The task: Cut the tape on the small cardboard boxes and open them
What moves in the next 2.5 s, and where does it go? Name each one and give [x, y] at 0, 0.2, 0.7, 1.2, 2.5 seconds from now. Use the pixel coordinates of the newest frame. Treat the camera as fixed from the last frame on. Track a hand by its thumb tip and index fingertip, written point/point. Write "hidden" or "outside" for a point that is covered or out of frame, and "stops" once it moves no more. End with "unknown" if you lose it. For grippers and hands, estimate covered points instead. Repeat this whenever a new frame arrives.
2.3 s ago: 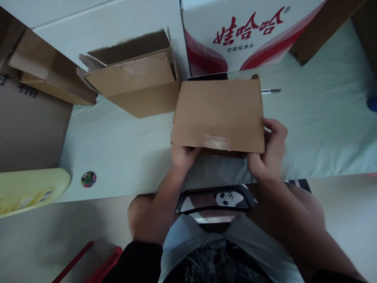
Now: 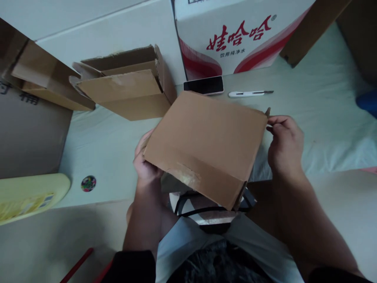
right hand: [271, 127]/[265, 123] [274, 126]/[270, 122] [271, 128]/[273, 127] [268, 128]/[270, 127] [251, 136]/[260, 118]

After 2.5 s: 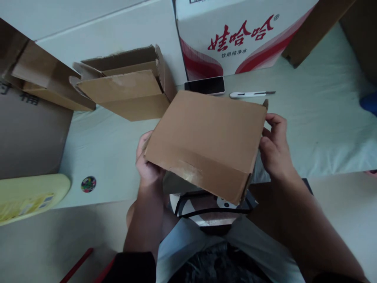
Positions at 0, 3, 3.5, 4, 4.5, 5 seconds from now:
brown cardboard box with notched flaps: [206, 144] [221, 182] [218, 181] [203, 152] [210, 148] [207, 152]
right hand: [253, 137]/[262, 119] [261, 162]/[253, 116] [257, 156]/[259, 114] [250, 132]/[253, 130] [262, 130]/[251, 140] [259, 146]/[247, 133]

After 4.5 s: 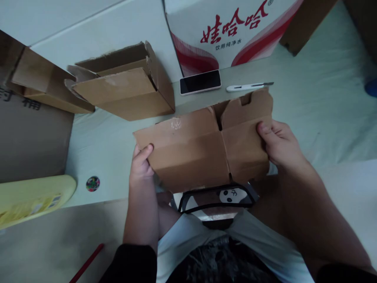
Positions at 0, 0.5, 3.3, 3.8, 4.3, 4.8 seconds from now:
brown cardboard box with notched flaps: [205, 143] [200, 148] outside outside [323, 23] [323, 23]
left hand: [150, 145]/[150, 138] [144, 152]/[139, 140] [149, 136]/[148, 139] [157, 135]/[159, 142] [149, 139]/[152, 146] [88, 168]/[99, 174]
right hand: [257, 123]/[248, 133] [254, 139]/[244, 127] outside outside/[299, 2] [300, 70]/[311, 52] [211, 117]/[205, 108]

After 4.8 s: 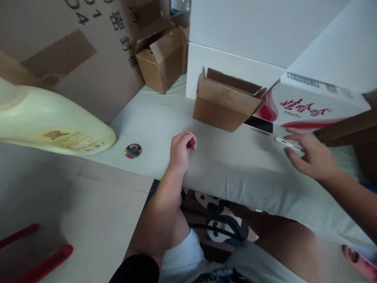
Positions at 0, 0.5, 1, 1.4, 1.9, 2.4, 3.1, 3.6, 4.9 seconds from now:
small taped brown cardboard box: [227, 101] [227, 101] [227, 101] [227, 101] [220, 100] [240, 158] [295, 159] [294, 164] [288, 157]
left hand: [192, 136]/[194, 144] [158, 132]/[160, 140] [161, 132]/[162, 141] [162, 131]/[162, 140] [174, 132]/[173, 141] [199, 122]/[199, 131] [270, 139]/[250, 131] unknown
right hand: [284, 148]/[282, 141] [161, 89]/[154, 69] [162, 80]/[161, 63] [168, 79]/[168, 69] [221, 109]/[232, 100] [258, 147]/[268, 147] [295, 172]/[290, 174] [313, 177]/[300, 158] [297, 166]/[300, 152]

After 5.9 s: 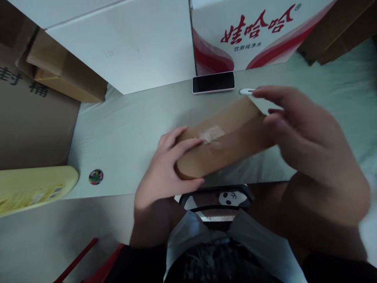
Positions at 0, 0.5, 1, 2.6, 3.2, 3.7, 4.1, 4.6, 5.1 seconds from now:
small taped brown cardboard box: [223, 140] [205, 92] [207, 117] [203, 137] stops
white utility knife: [249, 91] [249, 91] [249, 91] hidden [267, 108] [255, 102] [253, 115] [251, 118] [250, 120]
right hand: [255, 117]/[246, 97] [225, 129]/[227, 85] [216, 140]/[211, 110] unknown

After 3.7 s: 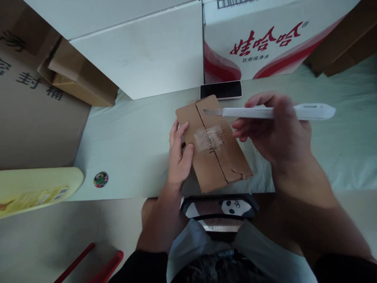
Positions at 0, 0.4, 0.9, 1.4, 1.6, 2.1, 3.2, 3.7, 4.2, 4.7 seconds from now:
white utility knife: [271, 112] [270, 125] [267, 128] [265, 130] [265, 129] [266, 130] [274, 155] [270, 156] [268, 161] [270, 163]
left hand: [191, 145]/[187, 124] [191, 145]/[188, 124] [191, 145]/[188, 124] [192, 144]/[189, 124] [193, 144]/[188, 124] [192, 144]/[189, 123] [201, 152]/[196, 129] stops
right hand: [280, 87]/[250, 109] [255, 118]/[245, 123] [245, 125]/[238, 128] [245, 126]/[238, 128] [243, 126]/[237, 128] [243, 127]/[237, 130] [228, 148]/[230, 147] [226, 148]/[227, 141] [229, 146]/[230, 145] [230, 147]/[236, 144]

